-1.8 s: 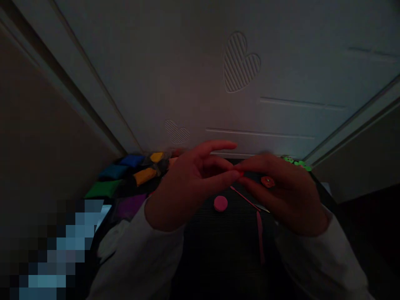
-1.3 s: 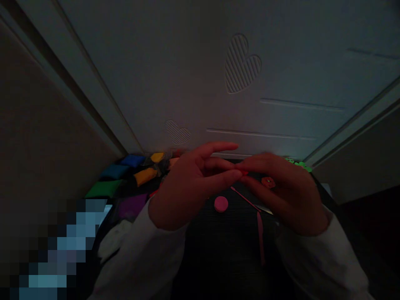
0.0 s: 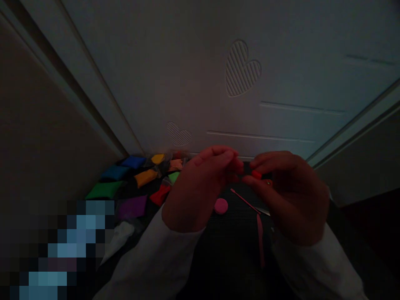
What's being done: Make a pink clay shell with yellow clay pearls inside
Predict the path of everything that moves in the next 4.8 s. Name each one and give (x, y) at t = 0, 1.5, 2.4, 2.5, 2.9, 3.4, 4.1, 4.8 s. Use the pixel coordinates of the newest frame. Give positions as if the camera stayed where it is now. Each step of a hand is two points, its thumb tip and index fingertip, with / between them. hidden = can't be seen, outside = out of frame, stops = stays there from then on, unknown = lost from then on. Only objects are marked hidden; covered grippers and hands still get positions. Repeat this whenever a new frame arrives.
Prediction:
small red clay piece: (256, 175) (264, 168) hidden hidden hidden (199, 187) (210, 192) hidden
left hand: (233, 152)/(236, 155) (193, 139)/(207, 143) (163, 140)/(201, 130) (160, 141)/(196, 126) (155, 141)/(191, 125) (162, 140)/(197, 127) (181, 137)/(220, 132) (184, 172)/(190, 173)
right hand: (247, 183)/(256, 173) (259, 175)/(257, 164) (207, 217)/(197, 188) (201, 232)/(191, 189) (203, 245)/(191, 190) (204, 239)/(193, 182) (212, 209)/(204, 186) (217, 256)/(216, 247)

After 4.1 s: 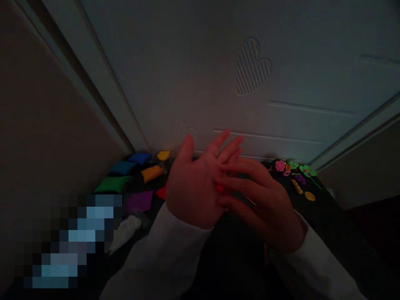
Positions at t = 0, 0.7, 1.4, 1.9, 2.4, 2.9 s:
small red clay piece: (220, 188) hidden hidden hidden hidden (222, 239)
left hand: (192, 133)/(231, 129) (193, 168)/(198, 170) (185, 191)/(180, 194) (200, 199)/(194, 203) (206, 206)/(201, 207) (207, 207)/(202, 207)
right hand: (223, 204)/(215, 182) (221, 251)/(221, 243) (227, 272)/(217, 244) (228, 278)/(218, 243) (228, 283)/(216, 245) (231, 260)/(223, 228)

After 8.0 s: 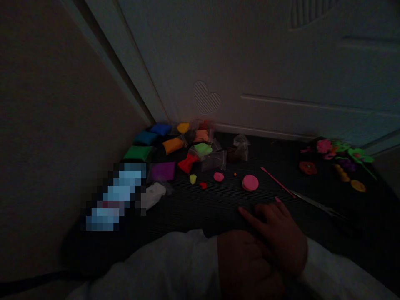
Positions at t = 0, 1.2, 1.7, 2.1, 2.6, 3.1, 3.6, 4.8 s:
small red clay piece: hidden (239, 217) (238, 211) (242, 208) (242, 208) (233, 204) (222, 194) hidden
red clay lump: (203, 185) (203, 185) (203, 185) (203, 185) (203, 185) (211, 188) (220, 192) (206, 193)
right hand: (251, 233)/(239, 209) (249, 237)/(235, 216) (249, 238)/(237, 212) (252, 223)/(247, 199) (246, 212)/(241, 208) (234, 210)/(229, 204) (222, 200)/(221, 190) (206, 197)/(207, 187)

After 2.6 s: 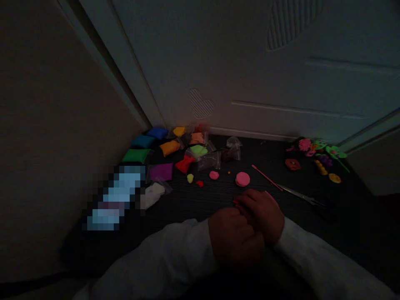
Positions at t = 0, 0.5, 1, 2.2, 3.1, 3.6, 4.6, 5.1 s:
small red clay piece: (236, 202) (226, 197) (217, 189) hidden hidden hidden hidden hidden
red clay lump: (200, 183) (207, 186) (215, 189) (203, 191) (213, 179) stops
pink clay lump: (214, 175) (214, 175) (214, 175) (214, 175) (212, 179) (232, 204) (236, 199) (234, 202)
left hand: (262, 248)/(254, 237) (208, 187)/(205, 184) (218, 191)/(220, 185) (198, 180)/(197, 174) (200, 182)/(200, 173) (198, 183)/(198, 174) (231, 190)/(230, 178) (239, 200)/(239, 202)
right hand: (239, 205)/(234, 202) (227, 201)/(223, 196) (217, 195)/(216, 186) (203, 193)/(203, 185) (209, 185)/(210, 175) (236, 209)/(232, 200) (241, 205)/(237, 201) (241, 210)/(239, 208)

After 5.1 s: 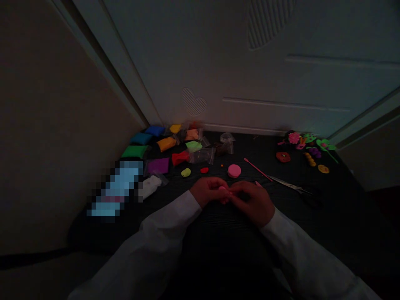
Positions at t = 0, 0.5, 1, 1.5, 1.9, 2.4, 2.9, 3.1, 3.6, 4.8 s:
pink clay lump: (224, 191) (217, 186) (209, 184) (212, 181) (214, 178) (224, 189) (219, 183) (221, 186) (222, 185) (175, 172)
tiny pink clay piece: hidden (245, 212) (228, 197) (225, 197) (227, 198) (227, 202) (228, 207) (231, 205) (229, 189) (230, 204)
left hand: (229, 188)/(229, 191) (226, 185)/(225, 186) (216, 173)/(220, 171) (204, 163)/(210, 166) (219, 184)/(221, 166) (230, 193)/(232, 186) (222, 178)/(225, 178) (221, 176)/(224, 178) (230, 188)/(225, 183) (171, 156)/(175, 164)
right hand: (228, 197)/(227, 195) (248, 209)/(246, 210) (228, 200)/(224, 197) (229, 202)/(223, 198) (228, 202)/(225, 200) (231, 193)/(228, 191) (227, 211)/(229, 205) (231, 208)/(229, 199) (230, 192)/(229, 190) (232, 206)/(232, 205)

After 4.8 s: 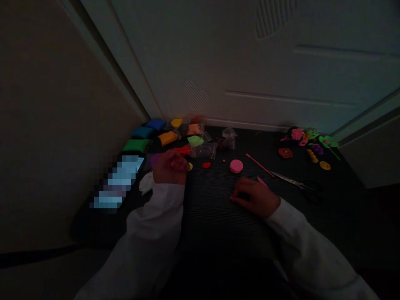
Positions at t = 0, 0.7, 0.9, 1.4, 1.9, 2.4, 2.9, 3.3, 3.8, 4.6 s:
pink clay lump: (177, 165) (219, 168) stops
yellow clay lump: (190, 167) (190, 167) (190, 166) (190, 166) (225, 185) (231, 190) (211, 169) (189, 165) stops
tiny yellow clay piece: hidden hidden hidden hidden hidden hidden (245, 185) (245, 176) (246, 178) (239, 187)
left hand: (173, 149)/(177, 158) (223, 174)/(220, 166) (219, 169)/(216, 162) (190, 170)/(191, 162) (224, 190)/(227, 184) (229, 191)/(230, 195) (213, 170)/(211, 168) (193, 165)/(189, 163) (192, 166)/(189, 161) (232, 190)/(225, 189)
right hand: (234, 200)/(233, 199) (231, 196)/(235, 195) (229, 196)/(233, 195) (232, 197)/(234, 195) (231, 194)/(227, 184) (232, 195)/(229, 193) (246, 190)/(248, 189) (246, 178)/(240, 172) (247, 174)/(239, 175) (237, 190)/(237, 183)

